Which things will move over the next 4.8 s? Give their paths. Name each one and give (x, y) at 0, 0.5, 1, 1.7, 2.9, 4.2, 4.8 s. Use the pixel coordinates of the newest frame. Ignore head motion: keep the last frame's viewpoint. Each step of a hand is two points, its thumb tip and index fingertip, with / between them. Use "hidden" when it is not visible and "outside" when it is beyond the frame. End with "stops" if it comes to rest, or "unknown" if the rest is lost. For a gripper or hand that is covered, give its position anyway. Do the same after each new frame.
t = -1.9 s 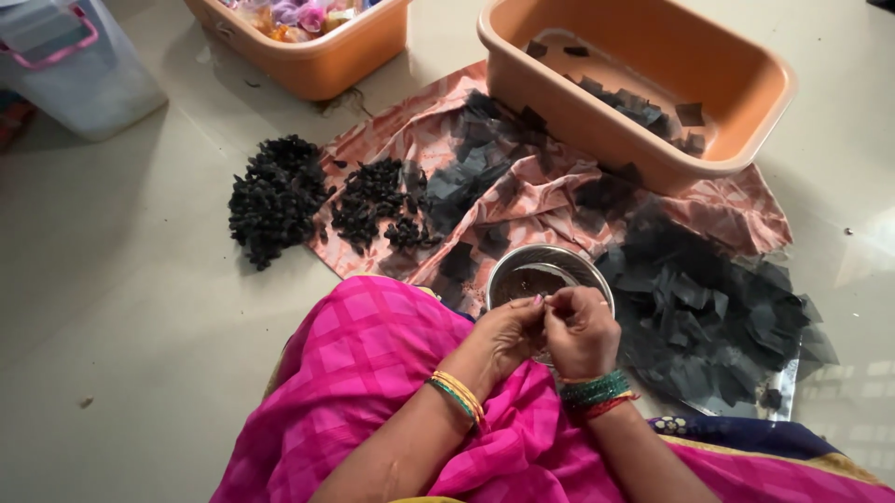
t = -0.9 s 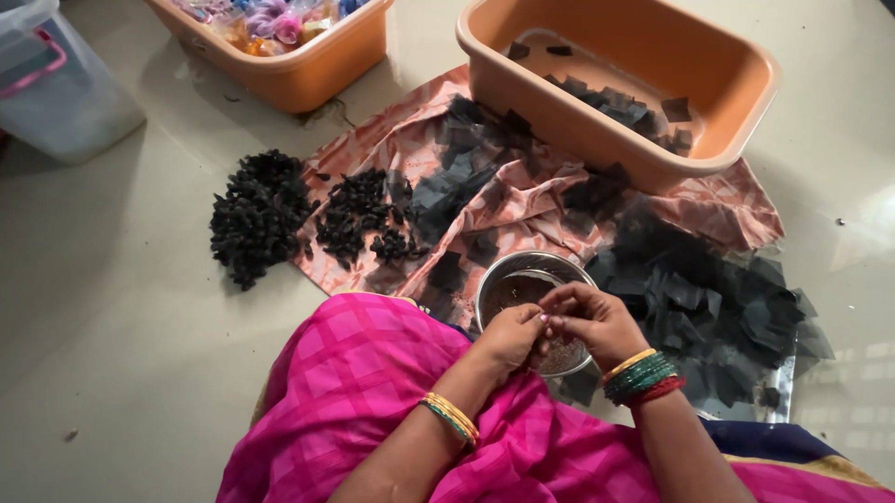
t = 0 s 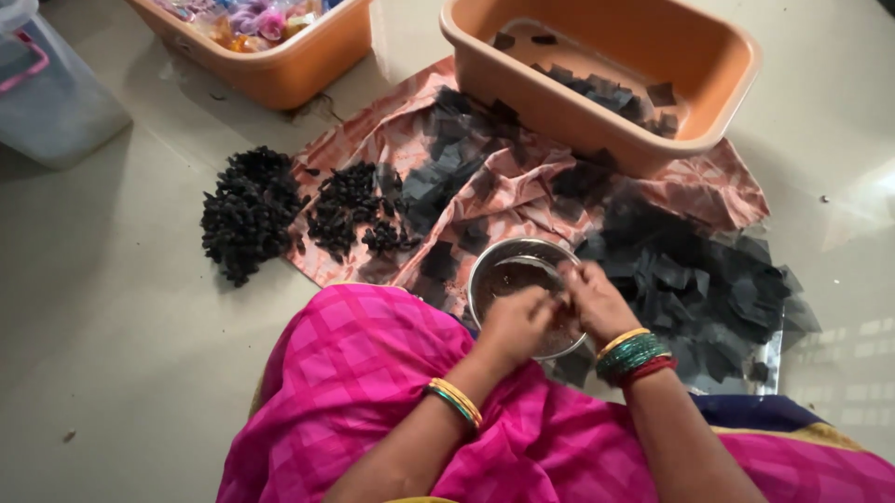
small black fabric piece: (555, 298) (532, 289) (539, 288) (544, 309) hidden hidden hidden
small black fabric piece: hidden hidden hidden hidden hidden (516, 287) (531, 307)
left hand: (549, 305)/(547, 302) (532, 288)/(541, 297) (538, 292)/(537, 294) (551, 309)/(547, 311) (386, 204)/(362, 187) (505, 288)/(506, 286) (524, 314)/(525, 310)
right hand: (565, 275)/(555, 271) (547, 302)/(530, 279) (547, 281)/(536, 275) (566, 284)/(554, 287) (727, 291)/(737, 281) (527, 337)/(525, 334) (555, 307)/(539, 296)

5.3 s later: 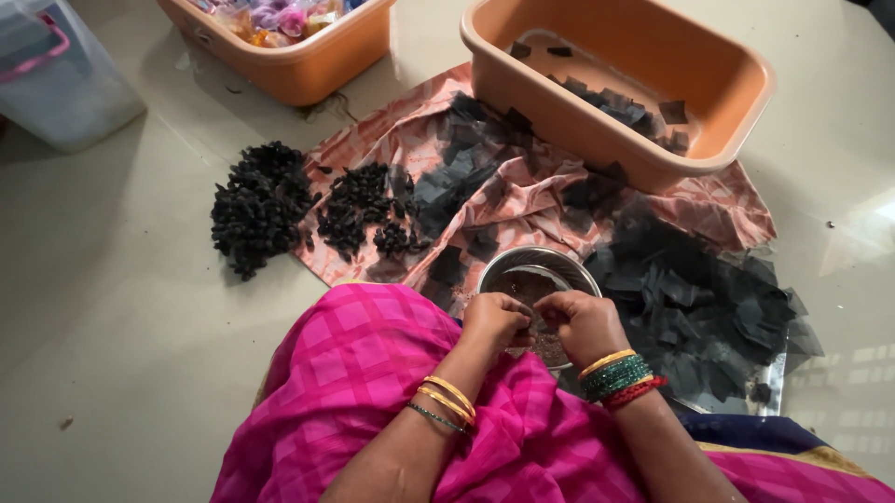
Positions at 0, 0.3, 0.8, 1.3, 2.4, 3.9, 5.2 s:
small black fabric piece: (536, 316) (533, 314) (536, 312) (532, 310) (526, 314) (540, 317) (519, 292)
left hand: (528, 318)/(530, 316) (525, 318)/(527, 312) (529, 314)/(530, 310) (518, 311)/(520, 301) (516, 316)/(527, 307) (535, 314)/(536, 310) (522, 295)/(528, 291)
right hand: (566, 321)/(540, 303) (554, 321)/(536, 308) (547, 313)/(544, 307) (552, 313)/(549, 304) (545, 325)/(538, 315) (549, 321)/(544, 313) (535, 315)/(528, 285)

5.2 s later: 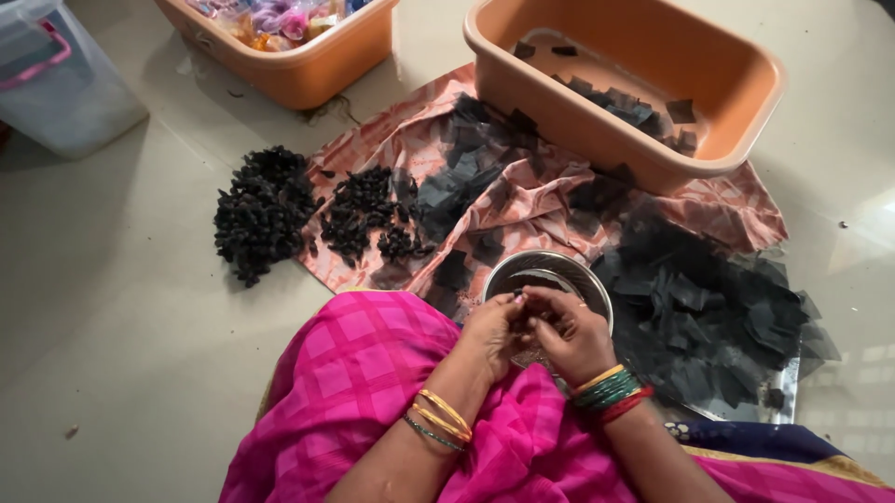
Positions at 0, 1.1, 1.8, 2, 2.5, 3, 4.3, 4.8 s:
small black fabric piece: (520, 296) (534, 306) (558, 311) (546, 309) (540, 305) (540, 305) hidden hidden
small black fabric piece: hidden hidden hidden hidden hidden hidden (561, 310) (535, 327)
left hand: (524, 298)/(529, 294) (536, 314)/(539, 309) (551, 314)/(552, 315) (545, 313)/(543, 323) (544, 304)/(549, 316) (537, 300)/(537, 316) (549, 305)/(548, 299) (528, 324)/(519, 270)
right hand: (537, 320)/(529, 290) (550, 314)/(537, 297) (573, 295)/(567, 266) (555, 319)/(543, 286) (554, 313)/(539, 288) (585, 292)/(556, 306) (584, 310)/(583, 294) (778, 287)/(825, 280)

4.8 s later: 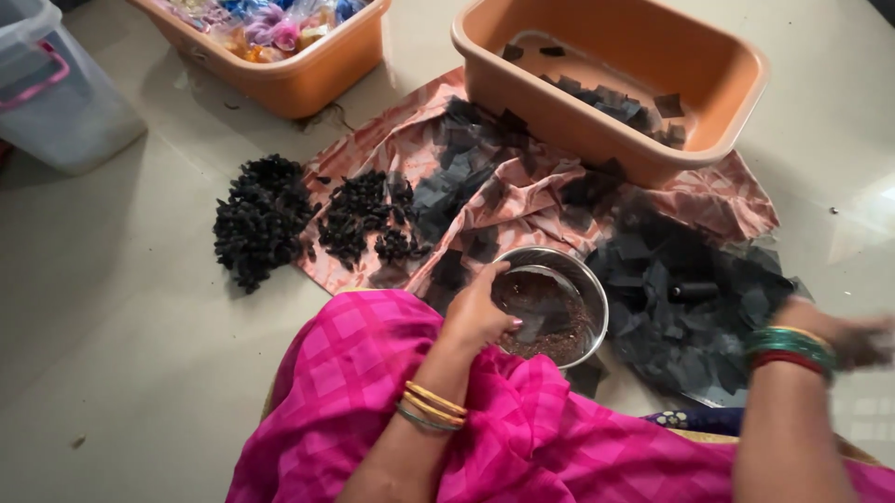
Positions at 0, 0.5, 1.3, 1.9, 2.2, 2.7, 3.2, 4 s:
small black fabric piece: (526, 326) (529, 310) (533, 288) (511, 288) (519, 296) (523, 301) (524, 310) hidden
left hand: (519, 323)/(509, 269) (509, 273)/(466, 217) (529, 299)/(523, 293) (510, 272)/(507, 290) (510, 293)/(506, 291) (517, 308)/(510, 299) (521, 315)/(527, 309) (488, 294)/(486, 287)
right hand: (767, 279)/(812, 271) (545, 326)/(540, 300) (546, 299)/(544, 283) (528, 341)/(522, 338) (571, 306)/(556, 298) (560, 294)/(543, 284) (539, 318)/(526, 306) (572, 300)/(571, 291)

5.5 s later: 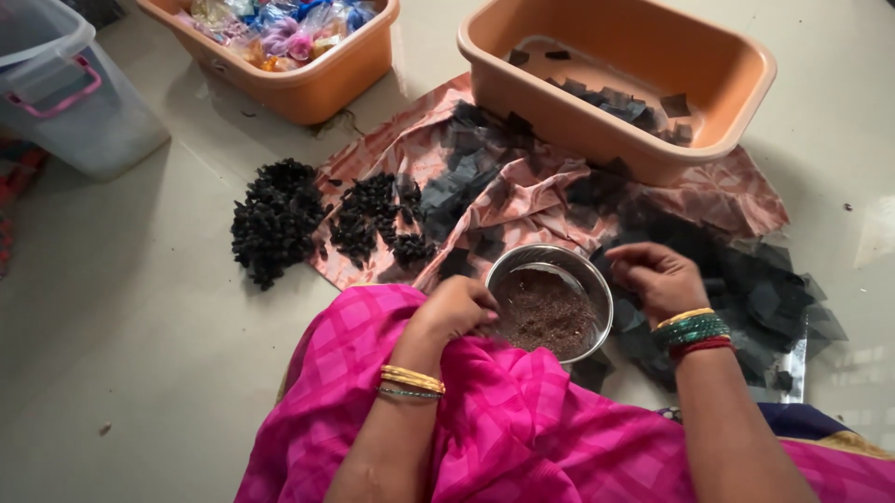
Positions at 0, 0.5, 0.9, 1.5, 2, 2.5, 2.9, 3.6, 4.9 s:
small black fabric piece: (501, 321) (515, 332) (517, 309) (532, 305) (531, 310) (530, 312) (531, 312) (532, 311) (527, 333)
left hand: (496, 316)/(499, 311) (508, 327)/(520, 287) (503, 298)/(504, 295) (521, 300)/(521, 296) (516, 303)/(518, 301) (519, 307)/(526, 303) (531, 325)/(534, 309) (528, 311)/(525, 306) (508, 280)/(532, 297)
right hand: (619, 269)/(612, 257) (678, 258)/(684, 251) (731, 294)/(763, 263) (548, 307)/(547, 297) (552, 318)/(538, 296) (542, 319)/(537, 310) (542, 318)/(542, 313) (544, 320)/(538, 303) (534, 338)/(526, 326)

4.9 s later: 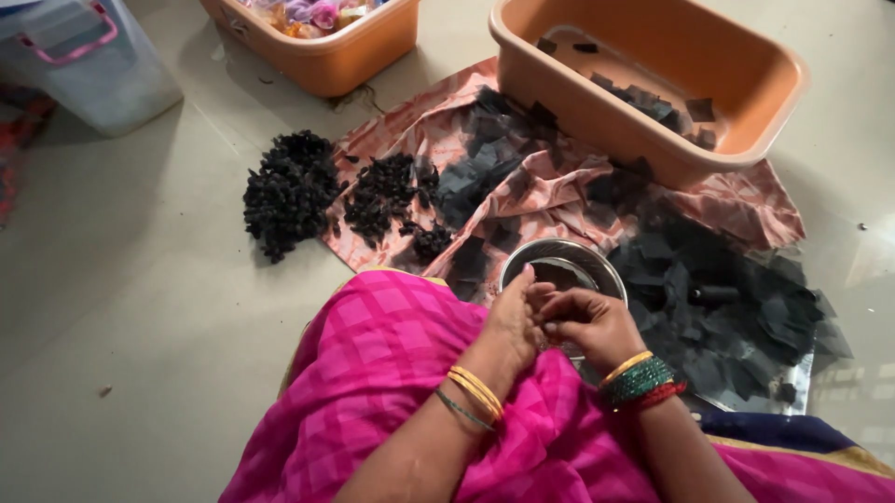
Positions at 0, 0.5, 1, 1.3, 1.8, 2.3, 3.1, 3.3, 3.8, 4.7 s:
small black fabric piece: (543, 321) (539, 318) (554, 303) (567, 295) (537, 284) (548, 297) (556, 307) (559, 305) (564, 295) (569, 295)
left hand: (525, 267)/(548, 286) (508, 256)/(577, 280) (546, 279)/(567, 284) (563, 299)/(575, 293) (531, 282)/(542, 281) (552, 295)/(558, 299) (564, 307)/(560, 318) (562, 304)/(567, 313) (562, 292)/(564, 304) (570, 292)/(571, 307)
right hand: (551, 327)/(544, 315) (553, 320)/(543, 308) (563, 304)/(565, 296) (578, 295)/(585, 288) (557, 316)/(542, 290) (561, 313)/(554, 288) (567, 317)/(557, 304) (568, 310)/(566, 308) (573, 291)/(577, 299) (585, 306)/(582, 283)

